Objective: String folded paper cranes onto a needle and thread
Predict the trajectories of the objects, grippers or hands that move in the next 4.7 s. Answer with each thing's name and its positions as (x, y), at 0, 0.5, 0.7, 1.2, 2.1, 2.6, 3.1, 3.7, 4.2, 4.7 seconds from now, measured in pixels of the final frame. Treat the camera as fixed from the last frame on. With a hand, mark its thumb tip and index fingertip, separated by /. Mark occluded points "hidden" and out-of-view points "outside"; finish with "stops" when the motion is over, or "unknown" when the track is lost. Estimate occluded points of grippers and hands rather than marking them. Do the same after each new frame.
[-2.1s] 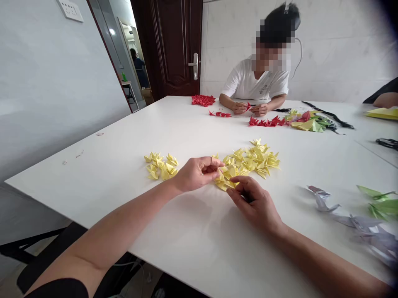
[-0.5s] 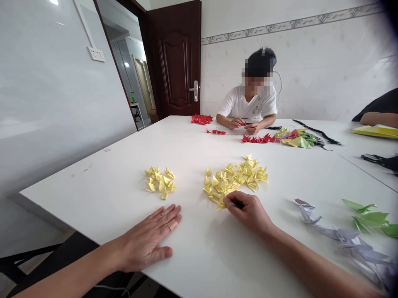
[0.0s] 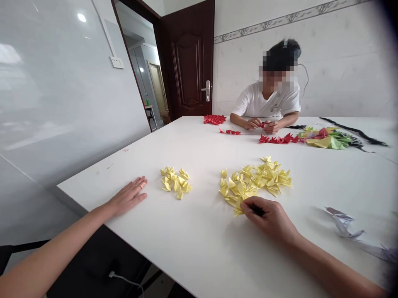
black thread snips: (256, 210) (268, 200) (274, 191) (266, 191) (261, 195) (259, 198) (256, 201) (241, 212) stops
yellow paper crane: (239, 208) (247, 196) (255, 182) (247, 183) (246, 183) (248, 185) (236, 177) (238, 178) (234, 177) (235, 180)
left hand: (146, 195)/(148, 181) (208, 170)/(210, 164) (264, 186)/(259, 176) (242, 180)/(240, 180) (243, 188)/(241, 187) (240, 192)/(242, 189) (228, 179)/(229, 176) (234, 182)/(236, 181) (232, 181)/(232, 180) (234, 183)/(236, 182)
right hand: (245, 207)/(246, 215) (251, 192)/(249, 199) (260, 182)/(257, 191) (256, 187)/(252, 188) (249, 191)/(247, 197) (251, 187)/(249, 201) (244, 197)/(240, 200) (233, 216)/(233, 210) (232, 217)/(234, 212) (234, 216)/(235, 213)

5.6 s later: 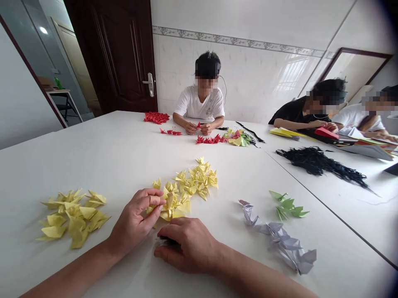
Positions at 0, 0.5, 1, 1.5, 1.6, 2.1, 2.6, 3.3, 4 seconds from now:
black thread snips: (167, 242) (168, 245) (170, 250) (169, 250) (169, 246) (189, 227) (188, 228) (181, 225) (178, 228)
yellow paper crane: (160, 205) (158, 207) (128, 205) (100, 203) stops
left hand: (160, 210)/(164, 209) (157, 209)/(162, 209) (96, 174)/(103, 173) (85, 199)/(95, 194) (87, 191)/(94, 190) (154, 214)/(159, 211) (161, 229)/(166, 214) (159, 225)/(156, 203) (160, 228)/(158, 212)
right hand: (156, 259)/(163, 252) (158, 258)/(162, 251) (162, 255)/(157, 253) (161, 256)/(156, 252) (160, 257)/(156, 253) (173, 224)/(173, 215) (174, 223)/(173, 226) (170, 227)/(166, 220) (170, 225)/(173, 238)

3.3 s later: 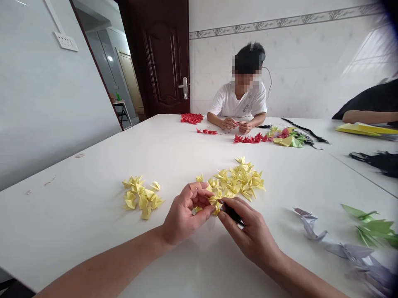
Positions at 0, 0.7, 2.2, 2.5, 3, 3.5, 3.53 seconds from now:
black thread snips: (233, 214) (230, 216) (224, 210) stops
left hand: (211, 210)/(208, 190) (212, 212)/(211, 197) (213, 212)/(215, 199) stops
right hand: (221, 213)/(217, 207) (221, 212)/(225, 225) (225, 213)/(217, 211) (225, 213)/(217, 210) (224, 212)/(215, 206) stops

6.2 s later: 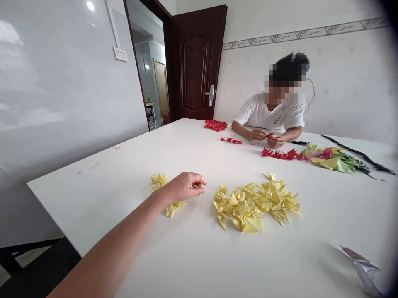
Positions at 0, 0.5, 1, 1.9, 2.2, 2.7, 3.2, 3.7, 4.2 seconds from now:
black thread snips: hidden (285, 249) (282, 240) (269, 227) (267, 237) (266, 240) (265, 240) (265, 239) (252, 250)
yellow paper crane: hidden hidden (251, 223) (247, 210) (246, 211) (248, 216) (247, 216) (248, 217) (225, 193)
left hand: (203, 191)/(207, 186) (234, 211)/(239, 203) (251, 228)/(254, 217) (249, 219)/(243, 209) (250, 225)/(245, 213) (250, 229)/(247, 219) (248, 229)/(246, 219) (250, 230)/(246, 219) (228, 200)/(230, 197)

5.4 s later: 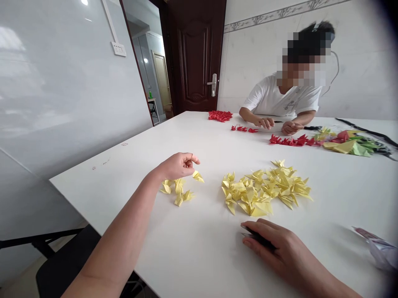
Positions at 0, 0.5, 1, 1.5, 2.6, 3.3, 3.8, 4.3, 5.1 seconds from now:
black thread snips: (259, 238) (282, 225) (278, 220) (274, 222) (274, 225) (273, 223) (267, 222) (265, 225) (261, 226)
yellow paper crane: (197, 176) (250, 203) (250, 200) (249, 202) (252, 204) (252, 204) (236, 185) (237, 185) (231, 180)
left hand: (193, 172)/(200, 166) (242, 193)/(242, 189) (245, 199)/(247, 191) (247, 197)/(247, 190) (247, 204)/(251, 195) (247, 204)/(251, 196) (236, 182)/(234, 179) (236, 182)/(234, 180) (220, 169)/(217, 158)
right hand: (248, 235)/(239, 229) (268, 221)/(264, 212) (266, 215)/(259, 208) (263, 217)/(254, 212) (263, 219)/(253, 211) (263, 218)/(254, 212) (260, 220)/(249, 210) (259, 223)/(246, 213) (255, 226)/(242, 218)

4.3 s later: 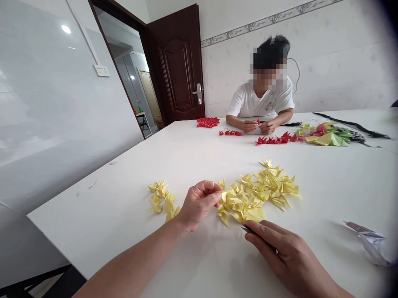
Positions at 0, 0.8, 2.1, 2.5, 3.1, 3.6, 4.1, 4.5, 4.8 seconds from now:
black thread snips: (258, 237) (255, 239) (255, 248) (255, 248) (256, 246) (263, 237) stops
yellow paper crane: (225, 197) (219, 192) hidden hidden hidden hidden hidden hidden hidden
yellow paper crane: hidden hidden hidden hidden (207, 188) (237, 208) (243, 215) stops
left hand: (222, 195)/(221, 192) (206, 182)/(203, 170) (168, 170)/(167, 174) (167, 188)/(171, 181) (201, 186)/(203, 177) (234, 214)/(235, 202) (237, 218)/(240, 212) (236, 220)/(244, 213) (235, 218)/(240, 212)
right hand: (252, 236)/(239, 225) (248, 240)/(235, 232) (244, 248)/(235, 236) (245, 246)/(235, 237) (247, 242)/(237, 232) (253, 235)/(244, 223) (254, 232)/(244, 224) stops

